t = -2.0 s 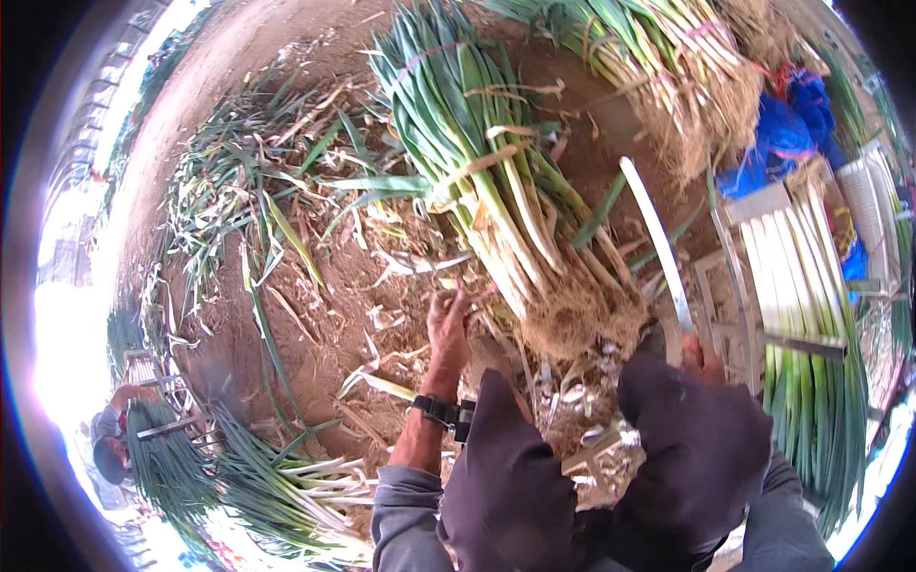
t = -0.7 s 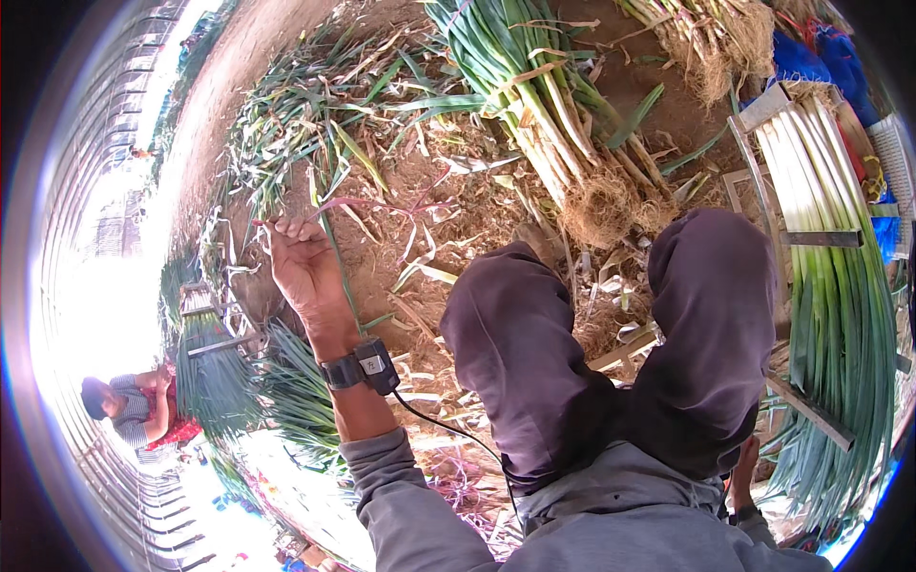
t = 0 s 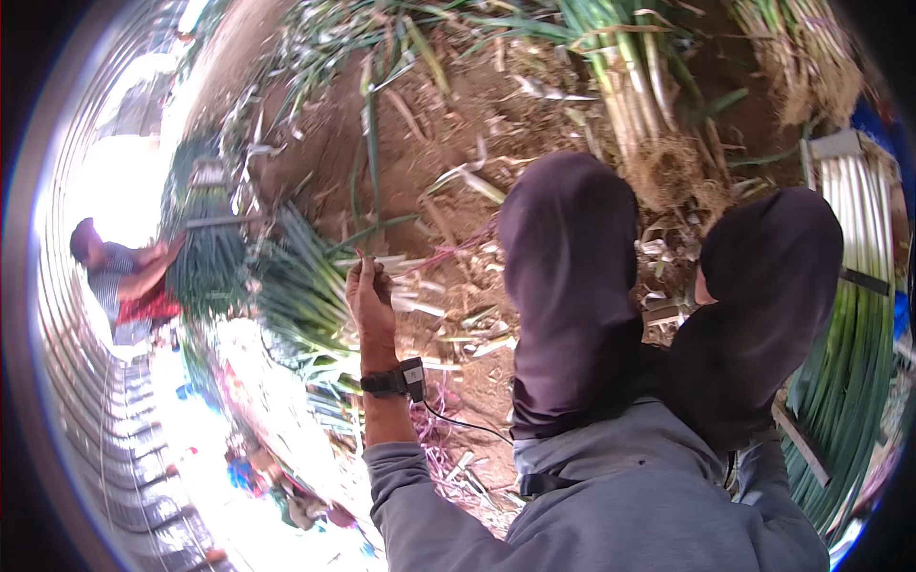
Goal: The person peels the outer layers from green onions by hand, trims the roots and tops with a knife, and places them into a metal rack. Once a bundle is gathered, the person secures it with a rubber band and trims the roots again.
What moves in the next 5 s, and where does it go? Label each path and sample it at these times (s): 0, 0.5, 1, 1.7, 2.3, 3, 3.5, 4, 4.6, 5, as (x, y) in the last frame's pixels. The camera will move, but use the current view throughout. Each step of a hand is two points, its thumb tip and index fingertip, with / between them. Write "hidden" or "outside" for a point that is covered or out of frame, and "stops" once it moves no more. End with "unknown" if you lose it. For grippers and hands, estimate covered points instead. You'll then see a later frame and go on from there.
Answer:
pink plastic tie: (437, 256) (392, 402) hidden hidden hidden hidden hidden hidden hidden hidden
long green onion: hidden hidden hidden (678, 16) (693, 43) (650, 19) (556, 37) (543, 51) (540, 41) (601, 5)
left hand: (367, 258)/(371, 259) (346, 439)/(337, 437) (323, 345)/(319, 337) outside (581, 3)/(593, 5) outside outside outside outside outside
right hand: (779, 315)/(775, 314) (809, 215)/(808, 211) unknown

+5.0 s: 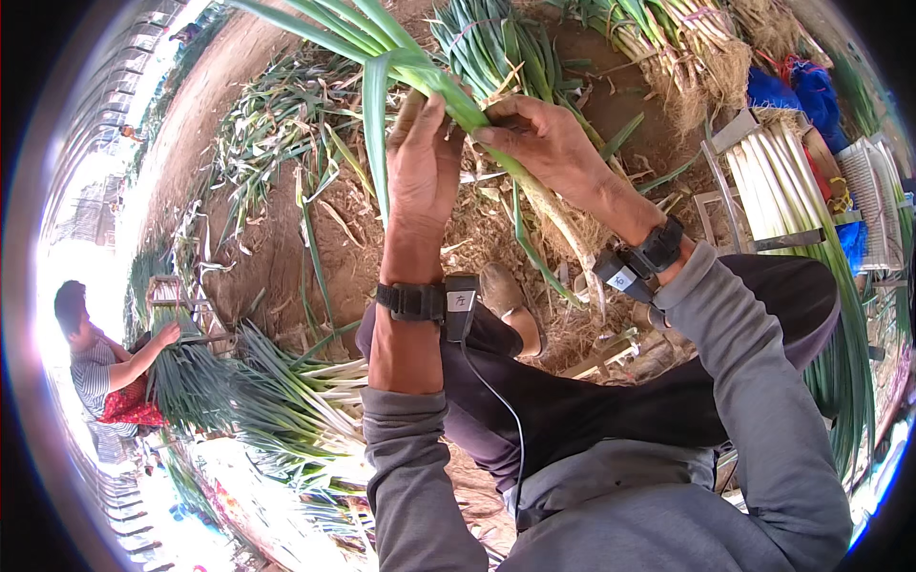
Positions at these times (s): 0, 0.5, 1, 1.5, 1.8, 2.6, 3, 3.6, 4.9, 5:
long green onion: (461, 109) (405, 130) (407, 149) (436, 132) (436, 138) (398, 147) (423, 141) (425, 139) (410, 155) (411, 155)
peeled green onion leaf: (375, 122) (417, 146) (580, 214) hidden hidden hidden hidden hidden hidden hidden
left hand: (430, 99)/(436, 83) (395, 102)/(387, 93) (387, 111)/(359, 95) (429, 105)/(404, 93) (433, 105)/(396, 88) (363, 113)/(367, 98) (406, 100)/(402, 92) (392, 97)/(405, 87) (335, 122)/(385, 92) (332, 123)/(378, 91)
right hand: (479, 146)/(483, 133) (484, 209)/(494, 197) (602, 271)/(610, 260) (475, 165)/(478, 160) (478, 175)/(477, 164) (511, 148)/(500, 152) (483, 163)/(478, 151) (481, 175)/(483, 165) (512, 159)/(511, 154) (502, 161)/(500, 150)

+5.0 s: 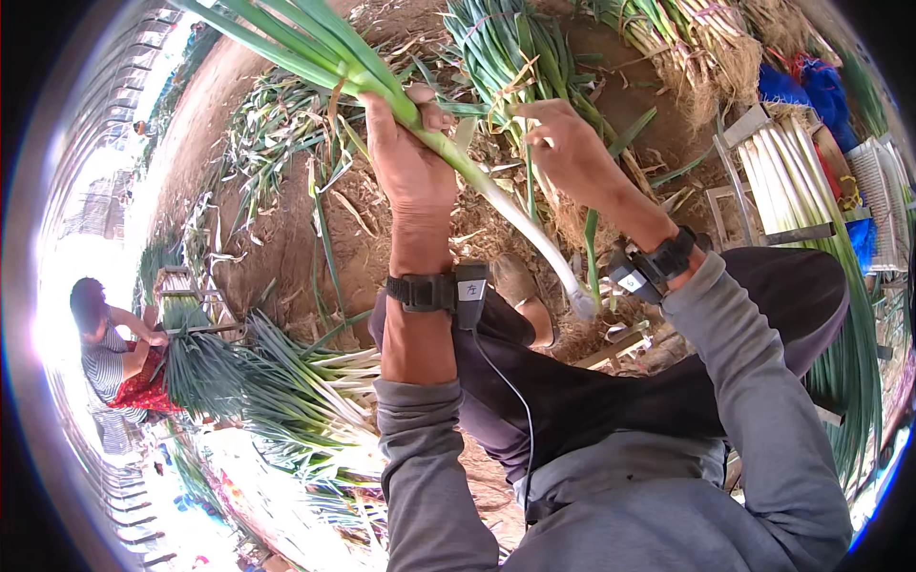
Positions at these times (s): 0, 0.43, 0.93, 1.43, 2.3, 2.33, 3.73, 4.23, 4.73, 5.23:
long green onion: (426, 134) (407, 132) (377, 141) (389, 137) (406, 141) (408, 141) (351, 146) (384, 124) (354, 119) (333, 128)
peeled green onion leaf: hidden hidden hidden hidden hidden hidden (592, 175) (600, 176) (617, 203) (589, 233)
left hand: (350, 102)/(394, 73) (333, 102)/(370, 62) (294, 129)/(336, 75) (305, 124)/(351, 76) (324, 112)/(370, 78) (324, 110)/(370, 77) (278, 118)/(296, 105) (334, 90)/(342, 88) (298, 103)/(303, 95) (308, 108)/(298, 108)
right hand: (516, 142)/(514, 132) (508, 144)/(515, 150) (578, 201)/(582, 200) (493, 188)/(499, 183) (499, 187)/(512, 201) (501, 191)/(513, 207) (554, 241)/(549, 235) (593, 252)/(592, 245) (638, 272)/(643, 270) (481, 226)/(479, 188)

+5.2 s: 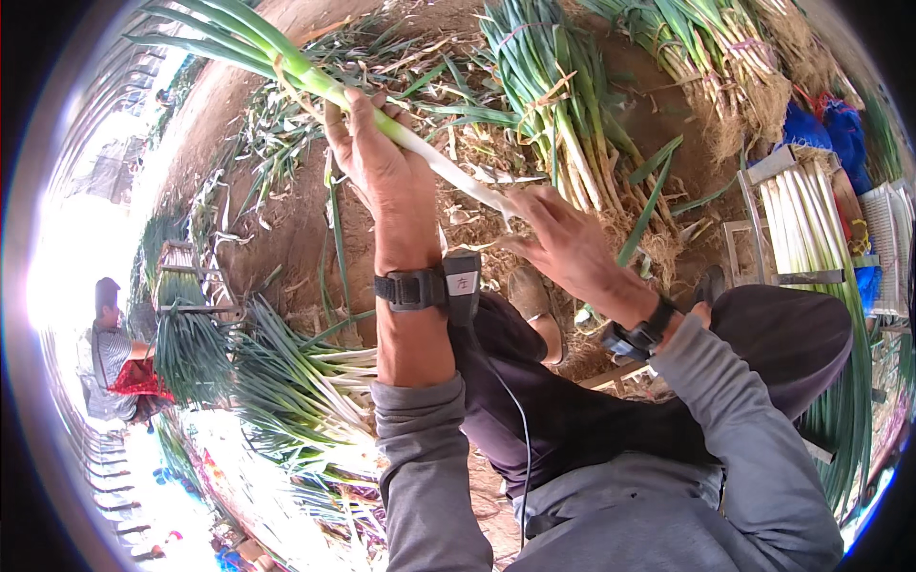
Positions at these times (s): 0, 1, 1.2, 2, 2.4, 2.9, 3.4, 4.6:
long green onion: (375, 120) (389, 108) (477, 76) (429, 115) (413, 112) (414, 118) (420, 110) (348, 151)
left hand: (352, 94)/(338, 92) (385, 77)/(380, 70) (498, 66)/(478, 43) (411, 87)/(391, 68) (394, 86)/(369, 79) (368, 100)/(365, 99) (385, 96)/(390, 93) (338, 137)/(362, 138)
right hand: (514, 243)/(518, 204) (605, 151)/(597, 141) (568, 63)/(559, 54) (701, 78)/(700, 86) (571, 261)/(575, 251) (634, 195)/(648, 175) (677, 206)/(675, 193) (764, 271)/(756, 248)

